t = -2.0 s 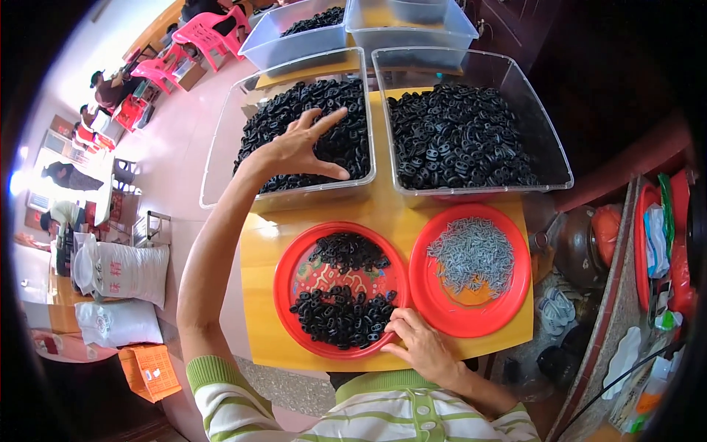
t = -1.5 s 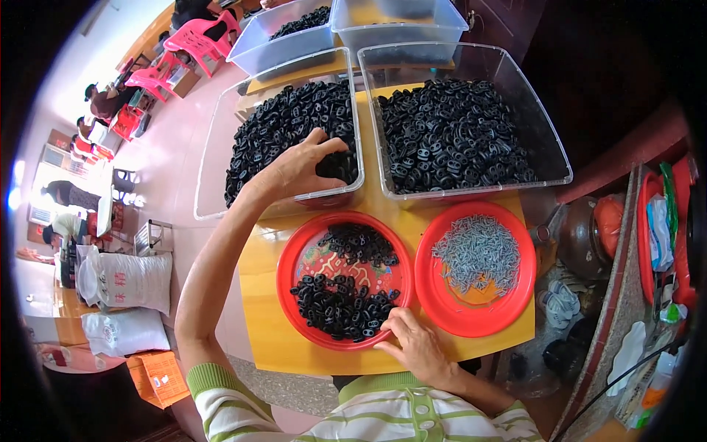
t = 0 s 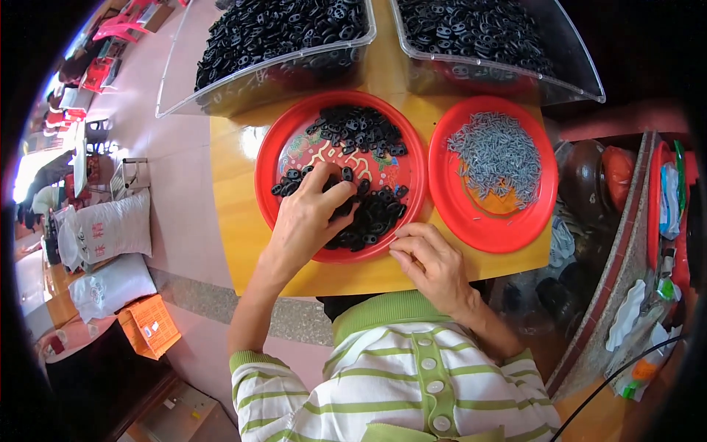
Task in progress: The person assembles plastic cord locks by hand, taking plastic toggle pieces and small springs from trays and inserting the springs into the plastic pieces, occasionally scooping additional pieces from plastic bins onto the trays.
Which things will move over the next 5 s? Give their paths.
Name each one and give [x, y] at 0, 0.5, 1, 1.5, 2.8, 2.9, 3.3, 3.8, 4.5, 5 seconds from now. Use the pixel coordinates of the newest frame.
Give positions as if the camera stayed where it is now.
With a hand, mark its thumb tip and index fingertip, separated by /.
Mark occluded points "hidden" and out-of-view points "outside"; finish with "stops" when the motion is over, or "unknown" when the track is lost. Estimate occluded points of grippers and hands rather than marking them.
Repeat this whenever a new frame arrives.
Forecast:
clear plastic bin of black toggle shells: [276, 46] [276, 46] [276, 46] [276, 46] [286, 19] [285, 21] [290, 38] stops
left hand: [351, 208]/[351, 192] [359, 218]/[347, 192] [328, 212]/[328, 198] [252, 99]/[231, 57] [272, 88]/[261, 84] [270, 87]/[260, 81] [316, 145]/[312, 124] [347, 186]/[347, 171] [377, 178]/[376, 167] [390, 172]/[391, 162]
right hand: [397, 253]/[401, 248] [404, 229]/[408, 221] [443, 224]/[451, 204] [450, 222]/[455, 203] [444, 226]/[447, 205] [444, 225]/[446, 203] [445, 224]/[447, 204] [482, 215]/[485, 204] [457, 186]/[462, 182] [462, 196]/[470, 192]

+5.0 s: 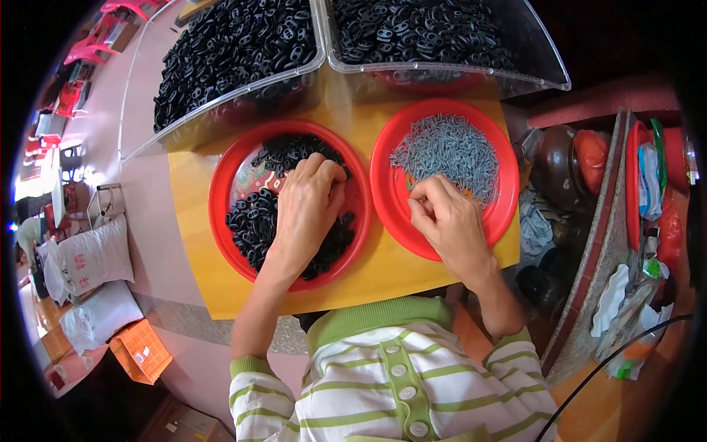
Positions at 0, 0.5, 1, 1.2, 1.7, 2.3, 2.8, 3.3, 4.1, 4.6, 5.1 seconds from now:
black cord lock plunger: [342, 175] [344, 173] [343, 217] [342, 229] [319, 230] [331, 235] [338, 230] [343, 228] [346, 235] [325, 254] [321, 265]
small metal spring: [412, 199] [416, 217] [375, 222] [354, 228] [344, 227] [338, 233] [346, 227] [350, 228] [350, 236] [333, 254] [330, 266]
left hand: [340, 189]/[339, 179] [340, 186]/[342, 169] [341, 223]/[337, 209] [337, 234]/[344, 223] [313, 238]/[325, 221] [323, 238]/[329, 226] [329, 235]/[338, 223] [340, 235]/[346, 221] [343, 245]/[345, 226] [321, 261]/[323, 245] [319, 271]/[320, 257]
right hand: [415, 205]/[422, 201] [423, 219]/[420, 211] [387, 225]/[385, 214] [369, 230]/[364, 221] [359, 229]/[354, 220] [352, 230]/[350, 222] [359, 227]/[356, 220] [362, 233]/[361, 222] [362, 234]/[358, 231] [345, 250]/[339, 241] [325, 216]/[319, 208]

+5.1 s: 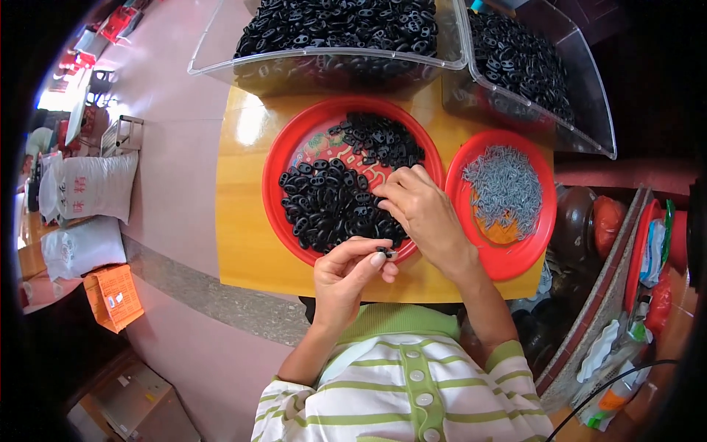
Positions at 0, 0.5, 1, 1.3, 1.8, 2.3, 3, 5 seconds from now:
black cord lock plunger: [382, 252] [392, 193] [420, 196] [427, 207] [410, 204] [410, 205] [419, 204] [431, 247]
small metal spring: [391, 254] [401, 194] hidden hidden hidden [419, 210] hidden hidden
black oval cord lock shell: [378, 200] [420, 163] [462, 199] [501, 200] [562, 165] [435, 201] [431, 201] [436, 249]
left hand: [377, 257]/[384, 243] [384, 201]/[391, 186] [415, 202]/[423, 185] [421, 211]/[429, 200] [404, 209]/[411, 193] [406, 210]/[410, 199] [414, 213]/[416, 198] [421, 248]/[426, 238]
right hand: [389, 206]/[387, 195] [427, 176]/[429, 160] [468, 209]/[465, 190] [513, 205]/[508, 185] [570, 177]/[571, 151] [448, 211]/[439, 188] [442, 211]/[438, 189] [431, 261]/[440, 239]

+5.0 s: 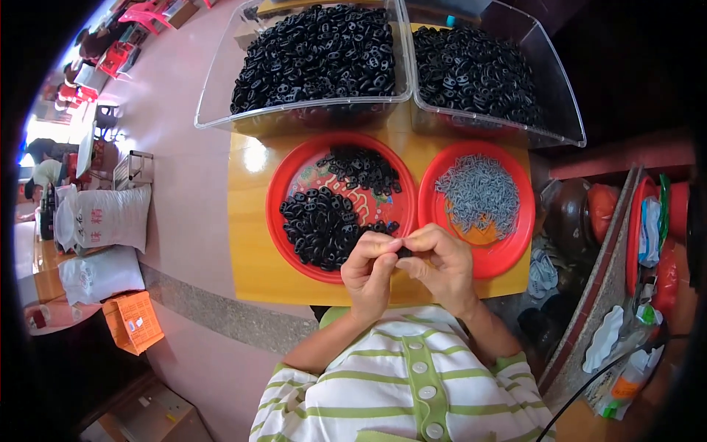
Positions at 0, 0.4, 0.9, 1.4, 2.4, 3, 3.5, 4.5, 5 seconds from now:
black cord lock plunger: hidden hidden [333, 189] [369, 223] [388, 241] [389, 238] [392, 236] [355, 248] [364, 254]
small metal spring: hidden hidden hidden [462, 245] [395, 239] [396, 235] [396, 235] [363, 249] [373, 254]
left hand: [393, 253]/[396, 245] [343, 187]/[341, 182] [347, 187]/[342, 181] [366, 228]/[358, 220] [383, 248]/[391, 238] [382, 242]/[393, 235] [387, 241]/[393, 235] [350, 253]/[358, 241] [359, 259]/[368, 249]
right hand: [402, 263]/[408, 245] [527, 91]/[531, 70] [466, 250]/[470, 245] [465, 250]/[467, 244] [407, 243]/[402, 234] [409, 238]/[404, 230] [405, 240]/[404, 233] [372, 211]/[369, 202] [357, 208]/[357, 199]

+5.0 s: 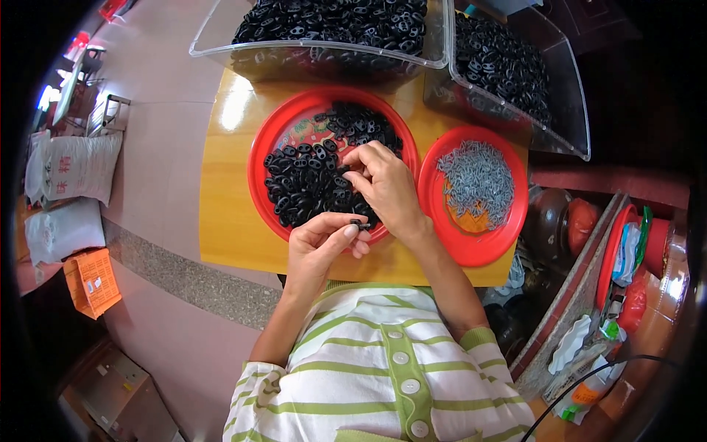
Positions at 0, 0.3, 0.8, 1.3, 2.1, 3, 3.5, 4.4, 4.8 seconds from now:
black cord lock plunger: [356, 223] [353, 210] [368, 196] [365, 187] [376, 197] [324, 183] [340, 188] [362, 225] [360, 212]
small metal spring: [366, 225] [363, 213] [377, 199] [372, 189] [386, 198] [363, 192] [350, 188] [371, 225] [369, 213]
black oval cord lock shell: [344, 170] [365, 180] [395, 180] [392, 183] hidden [384, 189] [379, 186] [394, 215] [402, 208]
left hand: [349, 228]/[360, 219] [349, 216]/[358, 207] [365, 200]/[375, 189] [355, 190]/[370, 182] [373, 202]/[380, 190] [317, 187]/[328, 175] [333, 193]/[342, 184] [354, 230]/[364, 216] [355, 216]/[365, 207]
right hand: [351, 173]/[352, 163] [373, 185]/[375, 176] [404, 188]/[399, 168] [405, 183]/[398, 175] [409, 186]/[401, 175] [386, 198]/[393, 188] [388, 194]/[393, 183] [398, 224]/[406, 203] [405, 216]/[409, 195]

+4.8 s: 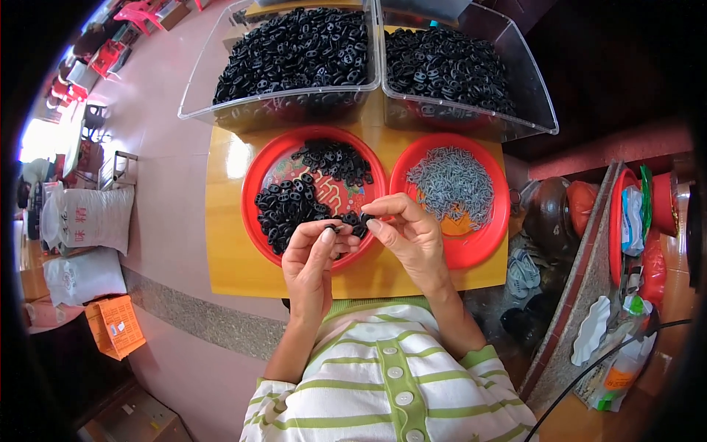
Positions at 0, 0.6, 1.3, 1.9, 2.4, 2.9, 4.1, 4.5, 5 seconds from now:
black cord lock plunger: [333, 229] [344, 204] [346, 196] [357, 195] [369, 222] [381, 248] hidden hidden hidden
small metal spring: [340, 229] [350, 205] hidden hidden hidden hidden hidden hidden hidden
black oval cord lock shell: [368, 219] [357, 199] [350, 188] [360, 191] [372, 220] [384, 248] hidden hidden hidden
black cord lock plunger: hidden hidden hidden hidden hidden hidden [308, 186] [304, 185] [375, 230]
left hand: [327, 233]/[336, 224] [340, 209]/[347, 201] [344, 200]/[353, 192] [341, 199]/[351, 180] [372, 244]/[365, 219] [384, 258]/[377, 237] [323, 184]/[313, 183] [320, 182]/[313, 178] [373, 237]/[374, 225]
right hand: [372, 225]/[372, 206] [367, 205]/[363, 190] [363, 195]/[358, 179] [366, 208]/[367, 180] [376, 248]/[374, 224] [382, 260]/[388, 242] [431, 222]/[437, 219] [427, 220]/[434, 217] [425, 221]/[432, 221]

